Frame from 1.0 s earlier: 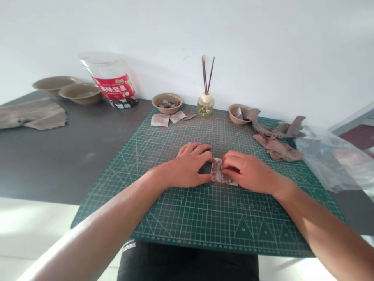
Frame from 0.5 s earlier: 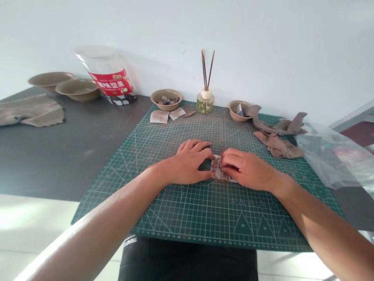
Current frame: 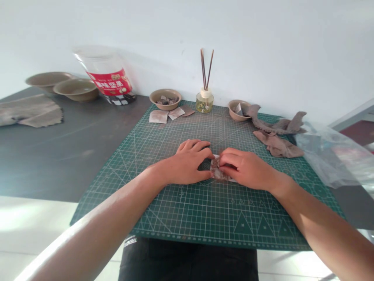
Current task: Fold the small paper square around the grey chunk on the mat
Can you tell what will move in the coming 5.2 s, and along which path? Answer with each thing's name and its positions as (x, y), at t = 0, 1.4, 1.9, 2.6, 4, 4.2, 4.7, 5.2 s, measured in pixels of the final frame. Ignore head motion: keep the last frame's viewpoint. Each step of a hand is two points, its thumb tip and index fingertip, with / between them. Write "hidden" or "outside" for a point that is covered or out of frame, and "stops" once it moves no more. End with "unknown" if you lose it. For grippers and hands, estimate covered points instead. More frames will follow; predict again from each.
small grey-brown stone chunk: (222, 166) (224, 159) (229, 168) (230, 175) (226, 160) (228, 174) (228, 157) (225, 170)
right hand: (224, 168)/(224, 170) (224, 166)/(225, 168) (225, 170)/(226, 174) (227, 174)/(229, 177) (226, 167)/(228, 170) (225, 173)/(228, 176) (225, 165)/(229, 169) (225, 169)/(227, 172)

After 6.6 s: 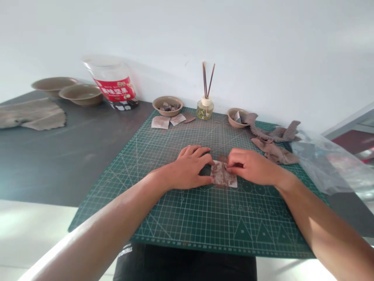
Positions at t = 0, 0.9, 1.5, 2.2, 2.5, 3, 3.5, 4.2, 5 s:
small grey-brown stone chunk: (231, 166) (228, 162) (228, 161) (231, 178) (229, 180) (224, 159) (227, 160) (229, 161) (232, 158)
left hand: (214, 181)/(213, 167) (213, 181)/(213, 167) (213, 181)/(213, 167) (213, 182)/(213, 167) (214, 181)/(213, 167) (230, 169)/(225, 155) (225, 165)/(230, 156) (234, 169)/(231, 167) (228, 158)/(235, 152)
right hand: (225, 174)/(230, 178) (226, 171)/(229, 175) (226, 169)/(229, 172) (225, 181)/(229, 183) (226, 181)/(229, 184) (230, 160)/(231, 160) (233, 157)/(230, 160) (231, 166)/(232, 165) (237, 158)/(241, 159)

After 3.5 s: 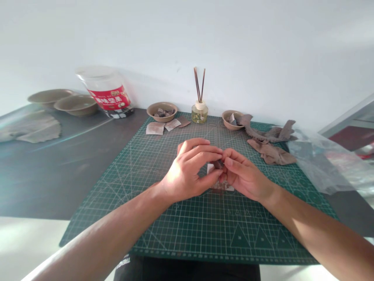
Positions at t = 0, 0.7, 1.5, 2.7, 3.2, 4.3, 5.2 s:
small grey-brown stone chunk: (219, 164) (220, 165) (224, 162) (224, 165) (219, 163) (219, 163) (216, 176)
left hand: (218, 168)/(222, 160) (225, 173)/(222, 172) (220, 161)/(227, 155) (225, 171)/(223, 167) (213, 153)/(218, 151) (224, 170)/(223, 164) (209, 180)/(212, 166)
right hand: (225, 160)/(223, 163) (223, 170)/(224, 169) (229, 161)/(233, 162) (226, 169)/(229, 168) (229, 166)/(227, 163) (227, 166)/(227, 162) (215, 180)/(216, 178)

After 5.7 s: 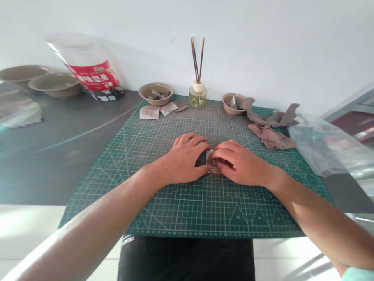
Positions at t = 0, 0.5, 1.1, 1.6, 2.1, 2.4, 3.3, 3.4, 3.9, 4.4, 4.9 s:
small grey-brown stone chunk: (216, 162) (217, 163) (219, 154) (220, 155) (217, 161) (213, 167) (224, 162) (215, 171) (222, 151) (223, 168) (219, 153)
right hand: (218, 164)/(211, 162) (218, 166)/(212, 166) (218, 156)/(218, 159) (217, 160)/(218, 163) (218, 161)/(219, 165) (215, 166)/(216, 168) (218, 165)/(222, 169) (216, 168)/(218, 171) (221, 158)/(224, 162) (221, 164)/(223, 167) (221, 158)/(222, 161)

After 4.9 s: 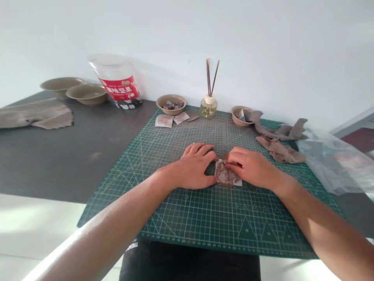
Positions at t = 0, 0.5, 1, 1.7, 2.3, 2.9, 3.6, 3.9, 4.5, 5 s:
small grey-brown stone chunk: (230, 164) (235, 178) (228, 163) (231, 161) (229, 161) (224, 172) (235, 166) (227, 173) (233, 167) (233, 173)
right hand: (232, 168)/(232, 171) (231, 177)/(232, 181) (230, 169)/(231, 173) (230, 168)/(232, 173) (232, 167)/(233, 172) (230, 172)/(229, 175) (236, 170)/(239, 173) (229, 174)/(229, 177) (232, 169)/(233, 172) (231, 173)/(232, 177)

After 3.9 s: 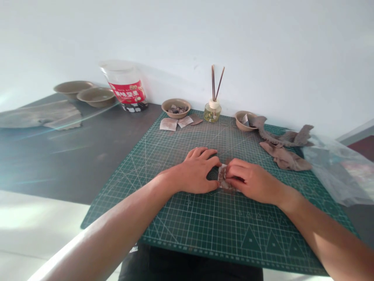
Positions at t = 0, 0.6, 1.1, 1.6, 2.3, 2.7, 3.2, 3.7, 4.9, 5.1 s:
small grey-brown stone chunk: (229, 177) (235, 172) (235, 178) (230, 168) (232, 166) (238, 165) (229, 184) (241, 163) (236, 169) (230, 177)
right hand: (231, 178)/(232, 182) (234, 173)/(235, 177) (233, 178)/(234, 182) (232, 174)/(233, 177) (234, 172)/(234, 176) (235, 173)/(237, 176) (232, 181)/(233, 185) (237, 169)/(237, 173) (236, 171)/(234, 173) (232, 176)/(230, 179)

